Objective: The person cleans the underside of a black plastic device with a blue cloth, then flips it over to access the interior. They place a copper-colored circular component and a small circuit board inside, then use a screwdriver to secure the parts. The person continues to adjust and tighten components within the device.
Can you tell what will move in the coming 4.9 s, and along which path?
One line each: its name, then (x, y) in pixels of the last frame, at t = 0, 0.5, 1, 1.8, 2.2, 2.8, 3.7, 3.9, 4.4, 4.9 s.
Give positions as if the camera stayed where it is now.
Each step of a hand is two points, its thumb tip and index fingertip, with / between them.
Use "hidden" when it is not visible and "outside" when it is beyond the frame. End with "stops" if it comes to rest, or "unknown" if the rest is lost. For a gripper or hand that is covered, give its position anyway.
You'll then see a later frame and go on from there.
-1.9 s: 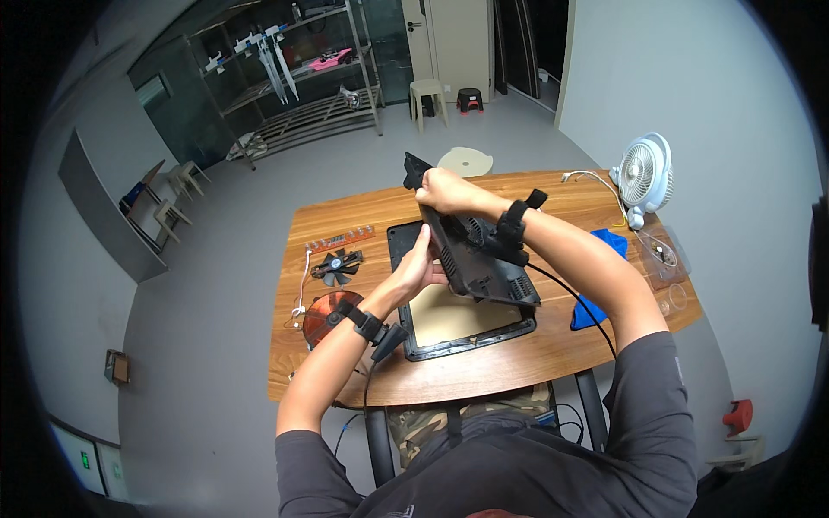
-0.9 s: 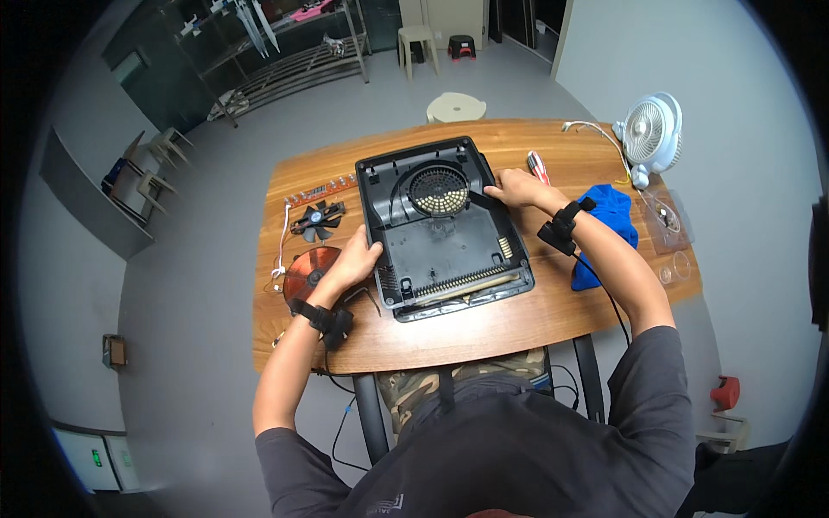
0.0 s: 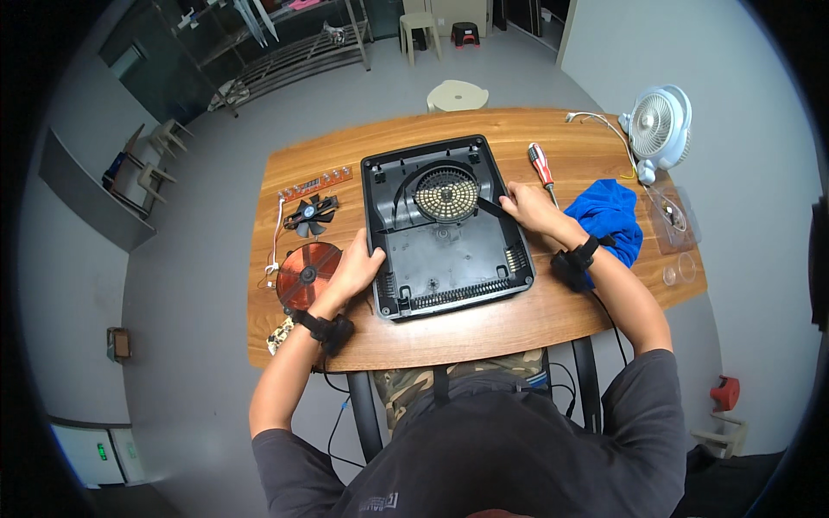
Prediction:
round copper coil: (310, 275) (310, 275) (310, 275) (310, 275) (310, 275) (313, 272) (305, 261) (305, 258) (303, 243) (303, 239)
yellow circuit board with power cord: (280, 337) (280, 337) (280, 337) (280, 337) (280, 337) (280, 337) (280, 337) (280, 337) (288, 322) (289, 315)
left hand: (380, 249)/(374, 231) (380, 255)/(371, 237) (370, 254)/(366, 232) (380, 255)/(369, 237) (325, 262)/(320, 254) (291, 285)/(283, 284) (277, 276)/(278, 273) (277, 274)/(281, 271) (310, 335)/(287, 314) (306, 332)/(281, 300)
right hand: (501, 198)/(511, 200) (503, 207)/(513, 219) (497, 215)/(510, 227) (505, 210)/(517, 221) (503, 203)/(523, 211) (336, 232)/(358, 228) (320, 234)/(332, 232) (319, 226)/(330, 226) (325, 211)/(331, 219) (325, 206)/(329, 217)

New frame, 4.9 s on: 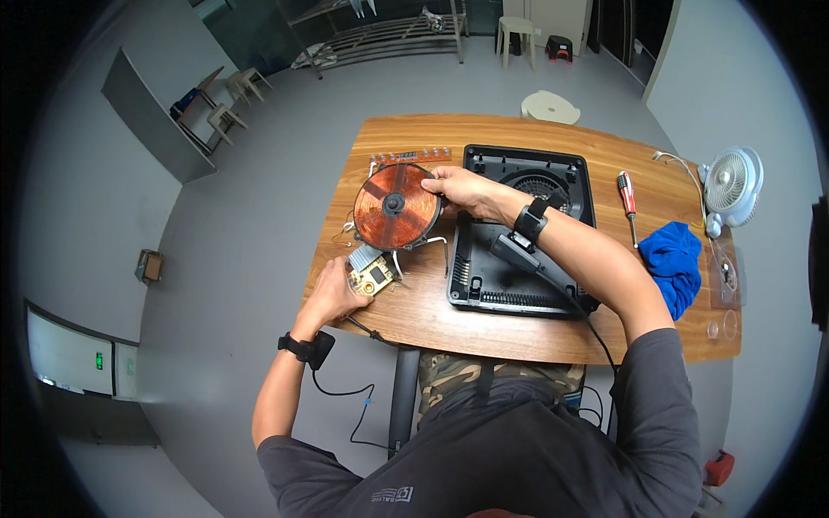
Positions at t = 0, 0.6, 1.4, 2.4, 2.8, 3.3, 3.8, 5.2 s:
round copper coil: (395, 205) (425, 167) (566, 194) (554, 199) (549, 202) stops
yellow circuit board with power cord: (369, 275) (393, 260) (537, 266) (518, 262) (518, 262) (523, 263) (519, 263) (514, 262)
red and white screwdriver: (628, 198) (628, 198) (628, 198) (628, 198) (628, 198) (628, 198) (629, 200) (560, 155)
left hand: (367, 298)/(348, 260) (386, 287)/(366, 236) (509, 285)/(519, 236) (466, 273)/(484, 238) (473, 284)/(491, 243) (476, 282)/(495, 243) (474, 283)/(495, 241) (447, 214)/(445, 209)
right hand: (421, 179)/(424, 191) (457, 141)/(459, 154) (584, 179)/(581, 187) (572, 186)/(572, 192) (567, 192)/(571, 197) (569, 195)/(576, 186) (611, 179)/(618, 179) (550, 153)/(561, 166)

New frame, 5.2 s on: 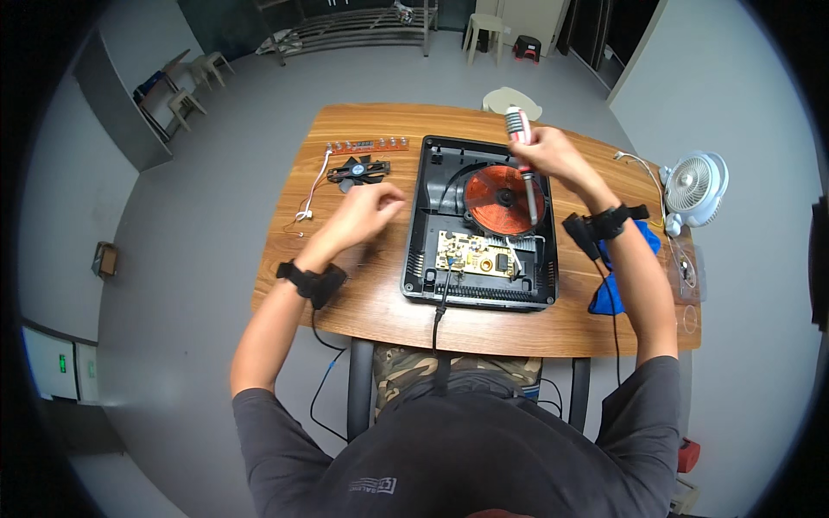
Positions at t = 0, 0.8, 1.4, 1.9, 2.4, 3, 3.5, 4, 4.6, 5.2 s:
red and white screwdriver: (523, 149) (413, 169) (393, 182) (403, 185) (418, 175) (488, 157) (504, 154) (517, 158) (530, 171) (512, 173)
small metal screw: hidden hidden hidden hidden hidden (412, 206) (416, 204) (431, 207) (453, 225) (451, 226)
left hand: (403, 204)/(402, 198) (399, 225)/(399, 215) (365, 226)/(363, 220) (363, 224)/(359, 225) (369, 215)/(367, 209) (409, 206)/(410, 206) (413, 202)/(417, 197) (429, 208)/(433, 201) (429, 273)/(442, 231) (432, 270)/(444, 224)
right hand: (513, 147)/(523, 160) (405, 178)/(416, 167) (383, 198)/(391, 180) (388, 201)/(395, 182) (398, 192)/(406, 174) (458, 165)/(467, 152) (476, 156)/(482, 149) (493, 155)/(494, 153) (508, 173)/(514, 163) (499, 182)/(506, 168)

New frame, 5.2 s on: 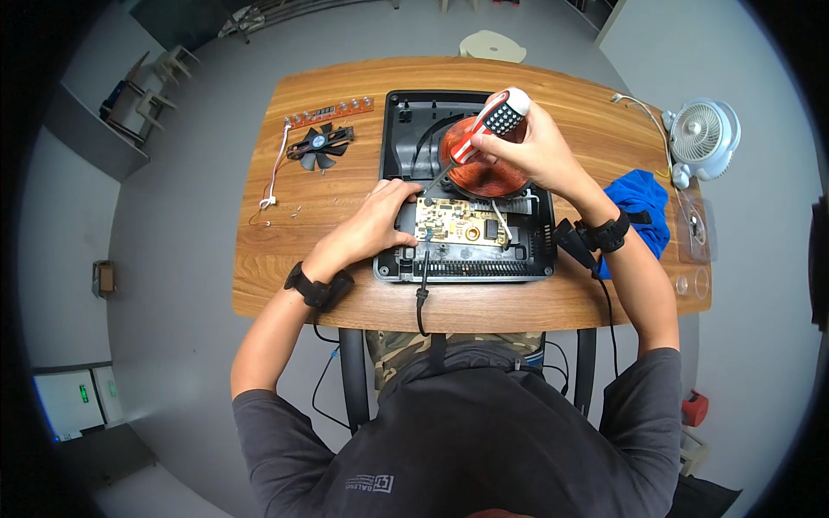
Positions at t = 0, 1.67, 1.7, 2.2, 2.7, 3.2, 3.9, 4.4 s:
red and white screwdriver: (482, 132) (428, 183) (428, 183) (422, 190) (421, 194) (407, 199) (410, 188) hidden
right hand: (475, 138)/(483, 120) (425, 208)/(422, 172) (425, 208)/(421, 172) (417, 214)/(405, 169) (419, 210)/(419, 182) (397, 203)/(408, 174) (401, 191)/(408, 160) (402, 196)/(405, 167)

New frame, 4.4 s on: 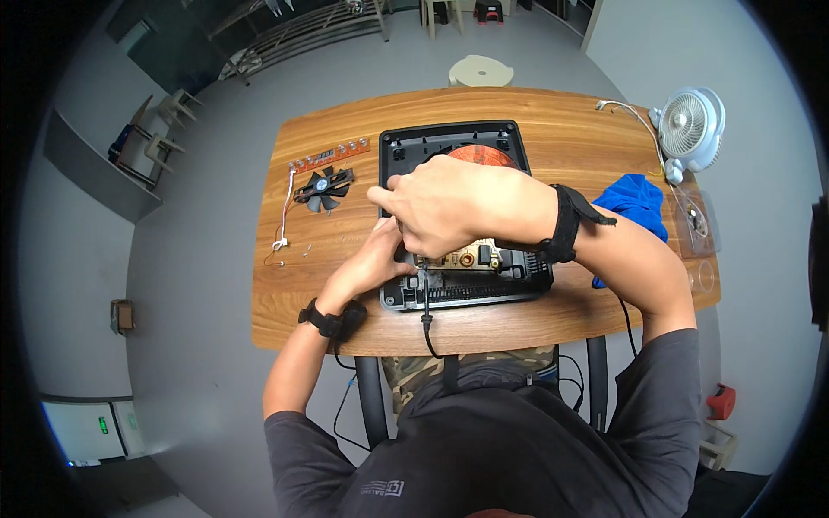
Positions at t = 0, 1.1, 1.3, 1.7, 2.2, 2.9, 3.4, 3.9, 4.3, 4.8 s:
left hand: (415, 271)/(420, 231) (411, 273)/(414, 230) (417, 269)/(419, 230) (418, 268)/(416, 238) (419, 269)/(420, 236) (412, 268)/(418, 243) (409, 271)/(415, 248) (413, 268)/(421, 232) (415, 263)/(418, 234) (337, 238)/(333, 230)
right hand: (397, 232)/(398, 205) (402, 239)/(406, 216) (407, 240)/(413, 213) (396, 240)/(401, 211) (400, 246)/(410, 220) (406, 251)/(405, 225) (414, 249)/(397, 222) (410, 244)/(415, 216) (412, 254)/(416, 228) (405, 255)/(415, 229)

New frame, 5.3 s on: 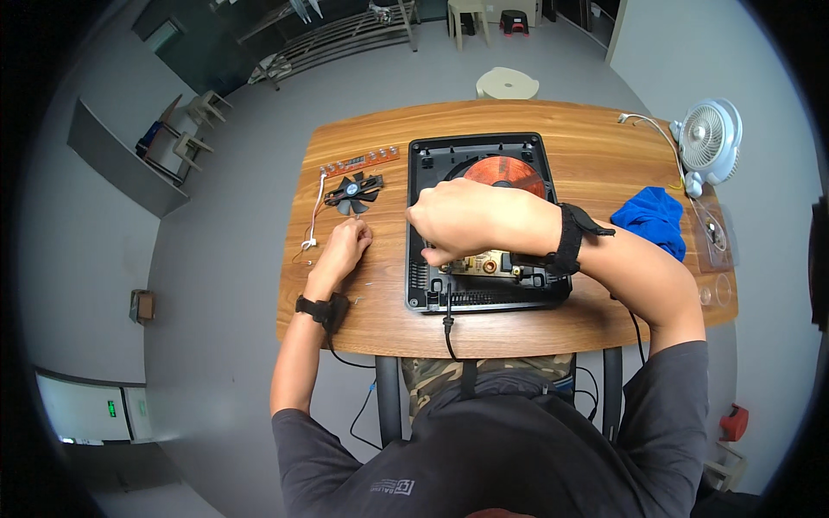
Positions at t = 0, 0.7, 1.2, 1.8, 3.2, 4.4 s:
red and white screwdriver: hidden hidden (461, 197) (461, 206) (467, 208) (489, 194)
small metal screw: hidden hidden (422, 239) (427, 242) (435, 241) (445, 231)
left hand: (369, 240)/(365, 236) (373, 237)/(368, 233) (418, 246)/(415, 236) (424, 249)/(422, 238) (431, 250)/(430, 237) (442, 278)/(441, 205)
right hand: (433, 253)/(445, 229) (439, 241)/(453, 215) (462, 201)/(476, 175) (462, 212)/(473, 185) (465, 212)/(477, 188) (490, 192)/(508, 176)

